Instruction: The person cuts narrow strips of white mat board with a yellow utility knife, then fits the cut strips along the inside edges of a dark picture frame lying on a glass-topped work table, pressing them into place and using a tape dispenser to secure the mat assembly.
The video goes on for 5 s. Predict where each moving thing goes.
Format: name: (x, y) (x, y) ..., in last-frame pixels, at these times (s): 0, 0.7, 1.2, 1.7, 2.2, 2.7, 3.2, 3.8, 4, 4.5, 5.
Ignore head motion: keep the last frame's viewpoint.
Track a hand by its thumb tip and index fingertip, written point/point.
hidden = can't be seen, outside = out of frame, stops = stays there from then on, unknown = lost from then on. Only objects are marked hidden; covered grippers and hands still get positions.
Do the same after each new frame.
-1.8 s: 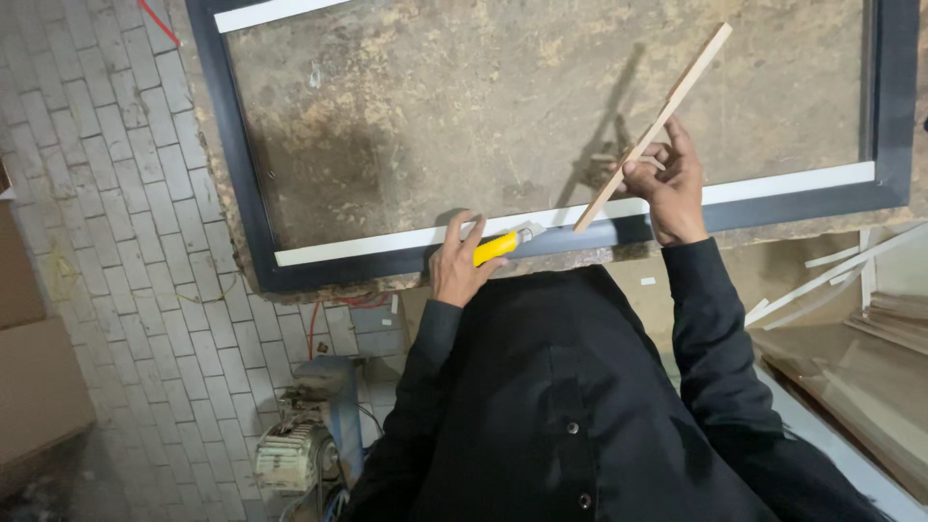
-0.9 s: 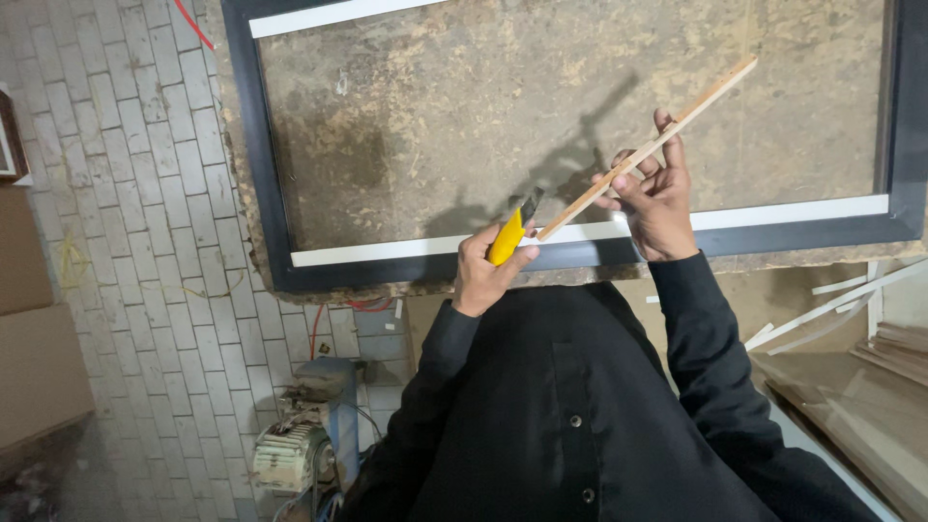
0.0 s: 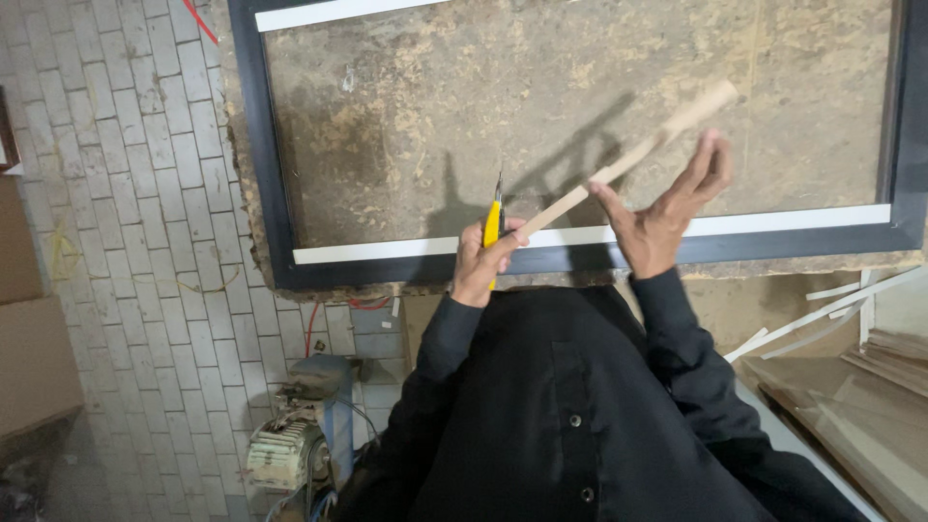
yellow utility knife: (493, 223) (431, 155) (547, 195) (539, 179) (518, 173) (474, 183) (525, 186) stops
thin wooden stick: (621, 167) (545, 205) (558, 148) (546, 145) (519, 139) (467, 138) (530, 138) (525, 139) (529, 138) (528, 140) (526, 155)
left hand: (520, 236)/(524, 227) (458, 168)/(465, 161) (568, 208)/(555, 194) (553, 196)/(535, 186) (536, 189)/(518, 175) (494, 194)/(476, 183) (538, 199)/(520, 177) (533, 205)/(520, 179) (532, 207)/(520, 176) (533, 213)/(520, 175) (531, 215)/(516, 171)
right hand: (591, 192)/(688, 133) (643, 251)/(623, 222) (587, 245)/(584, 201) (580, 247)/(582, 216) (571, 279)/(583, 230) (540, 284)/(557, 228) (541, 283)/(554, 231) (539, 280)/(538, 232) (538, 278)/(535, 232) (541, 261)/(535, 233) (535, 242)/(532, 234)

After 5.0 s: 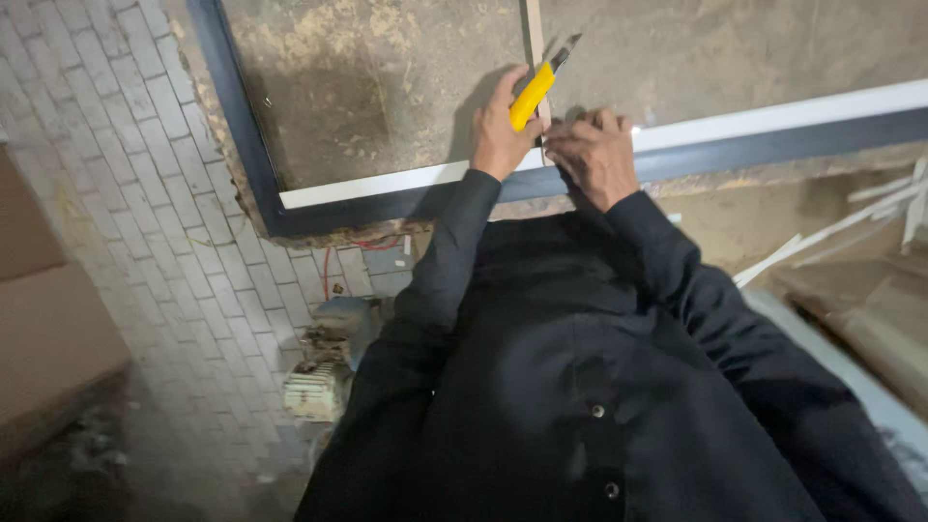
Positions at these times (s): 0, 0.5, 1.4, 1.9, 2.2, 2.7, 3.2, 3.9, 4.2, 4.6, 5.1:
yellow utility knife: (536, 90) (471, 121) (485, 91) (485, 92) (484, 86) (476, 65) (485, 92) (481, 87) (481, 71) (481, 86) (486, 89)
thin wooden stick: (535, 46) (521, 54) (507, 72) (507, 77) (508, 74) (506, 71) (505, 64) (507, 66) (506, 65) (506, 51) (506, 50)
left hand: (544, 124)/(524, 71) (444, 118)/(476, 114) (488, 131)/(509, 128) (493, 135)/(508, 126) (498, 130)/(513, 120) (485, 114)/(505, 109) (493, 134)/(509, 126) (500, 133)/(514, 125) (490, 118)/(508, 109) (485, 127)/(508, 122) (492, 128)/(513, 124)
right hand: (551, 157)/(547, 147) (540, 164)/(530, 152) (529, 163)/(520, 139) (528, 168)/(519, 136) (526, 162)/(518, 149) (523, 159)/(514, 146) (530, 157)/(520, 141) (526, 150)/(510, 136) (523, 156)/(517, 144) (530, 152)/(519, 134) (523, 147)/(514, 131)

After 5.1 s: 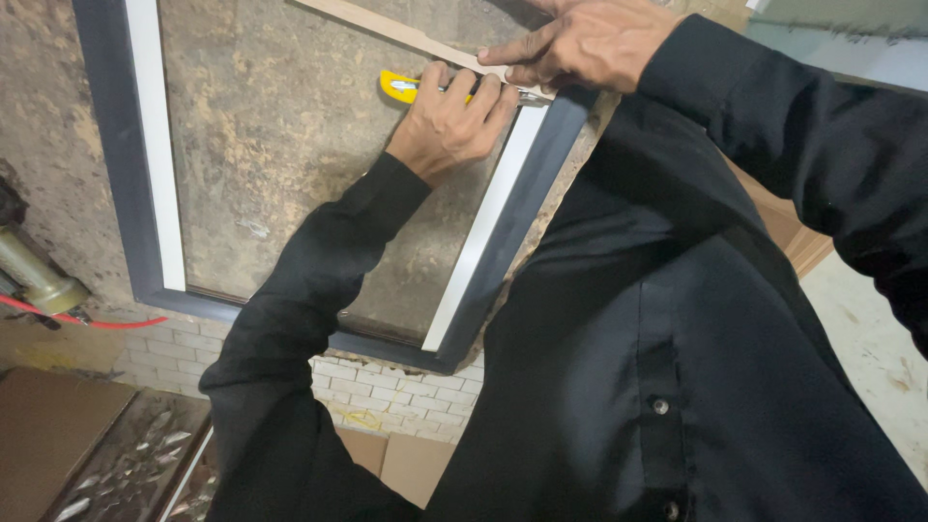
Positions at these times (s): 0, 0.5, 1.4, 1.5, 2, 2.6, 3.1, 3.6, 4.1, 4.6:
yellow utility knife: (447, 91) (447, 91) (441, 92) (440, 90) (413, 88) (437, 93) (441, 89) (441, 92) (438, 100) (425, 93)
left hand: (492, 109)/(503, 81) (492, 109)/(503, 82) (505, 98)/(498, 80) (501, 101)/(499, 82) (471, 99)/(475, 72) (486, 105)/(492, 79) (488, 107)/(498, 78) (488, 105)/(496, 79) (495, 102)/(497, 78) (482, 91)/(476, 81)
right hand: (535, 82)/(509, 81) (530, 84)/(512, 76) (533, 84)/(516, 84) (526, 90)/(510, 97) (515, 88)/(502, 92) (528, 72)/(499, 77) (529, 71)/(507, 75) (527, 81)/(502, 82) stops

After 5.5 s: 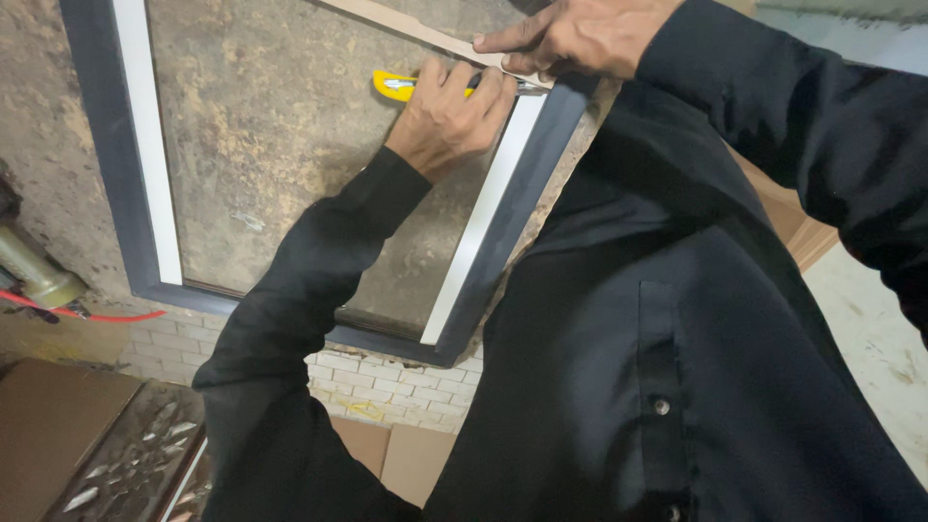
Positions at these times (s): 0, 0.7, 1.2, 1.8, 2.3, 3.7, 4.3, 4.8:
yellow utility knife: (441, 87) (438, 86) (414, 82) (437, 82) (438, 79) (408, 80) (437, 85) (437, 77)
left hand: (489, 96)/(499, 69) (495, 90)/(496, 70) (471, 87)/(469, 65) (490, 96)/(500, 70) (491, 92)/(499, 69) (466, 97)/(470, 71) (491, 91)/(501, 64) (497, 93)/(495, 66)
right hand: (530, 68)/(504, 69) (519, 60)/(500, 73) (511, 71)/(495, 83) (520, 62)/(497, 70) (532, 70)/(507, 68) (534, 59)/(515, 69) (531, 59)/(511, 71) (516, 66)/(503, 75)

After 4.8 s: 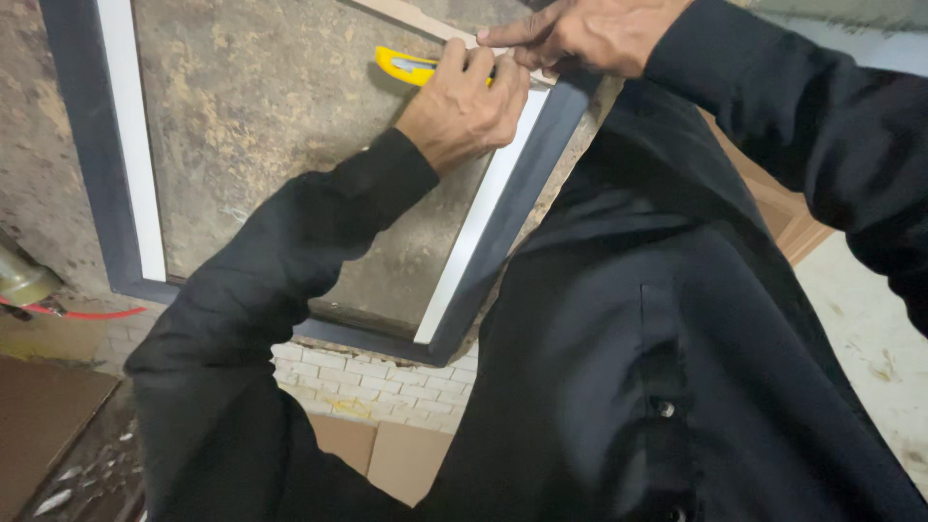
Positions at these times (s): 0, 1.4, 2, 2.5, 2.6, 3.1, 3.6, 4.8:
yellow utility knife: (441, 73) (439, 76) (427, 70) (423, 80) (431, 79) (438, 74) (420, 69) (436, 75)
left hand: (502, 91)/(500, 64) (491, 84)/(502, 61) (489, 82)/(485, 63) (481, 96)/(489, 68) (487, 94)/(497, 65) (491, 89)/(504, 59) (479, 80)/(478, 59) (496, 84)/(500, 61)

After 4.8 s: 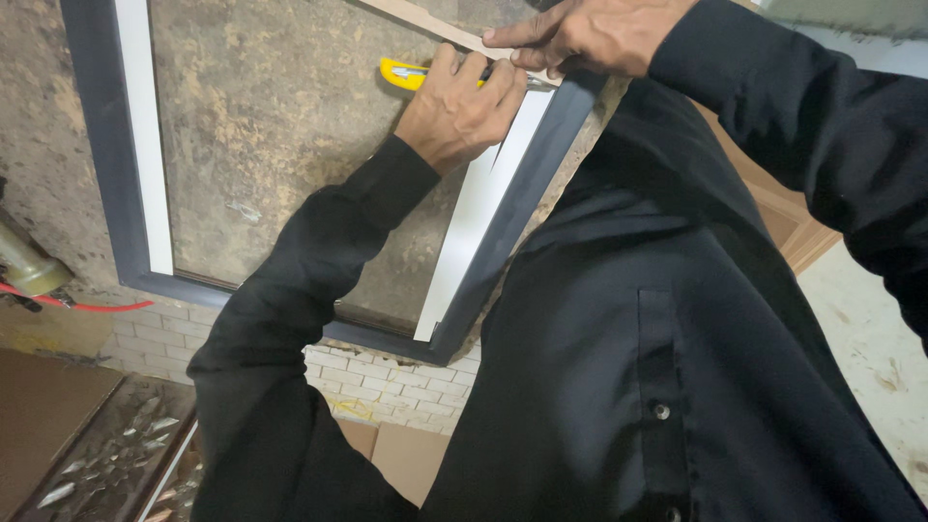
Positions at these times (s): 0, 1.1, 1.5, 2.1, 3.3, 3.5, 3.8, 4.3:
yellow utility knife: (444, 78) (443, 148) (562, 122) (572, 89) (579, 100) (562, 115) (476, 138) (453, 142)
thin wooden stick: (442, 29) (440, 25) (462, 13) (486, 21) (482, 22) (485, 25) (481, 24) (519, 43)
white mat board strip: (470, 210) (470, 210) (470, 210) (470, 210) (470, 210) (470, 210) (470, 210) (426, 264)
left hand: (502, 87)/(507, 65) (472, 146)/(466, 93) (575, 120)/(535, 102) (590, 87)/(546, 84) (580, 91)/(564, 91) (568, 114)/(534, 102) (497, 124)/(440, 114) (483, 136)/(437, 110)
right hand: (533, 64)/(518, 76) (542, 61)/(515, 59) (557, 54)/(543, 46) (569, 44)/(544, 38) (566, 41)/(540, 40) (561, 46)/(539, 40) (565, 46)/(537, 36) (563, 50)/(544, 34)

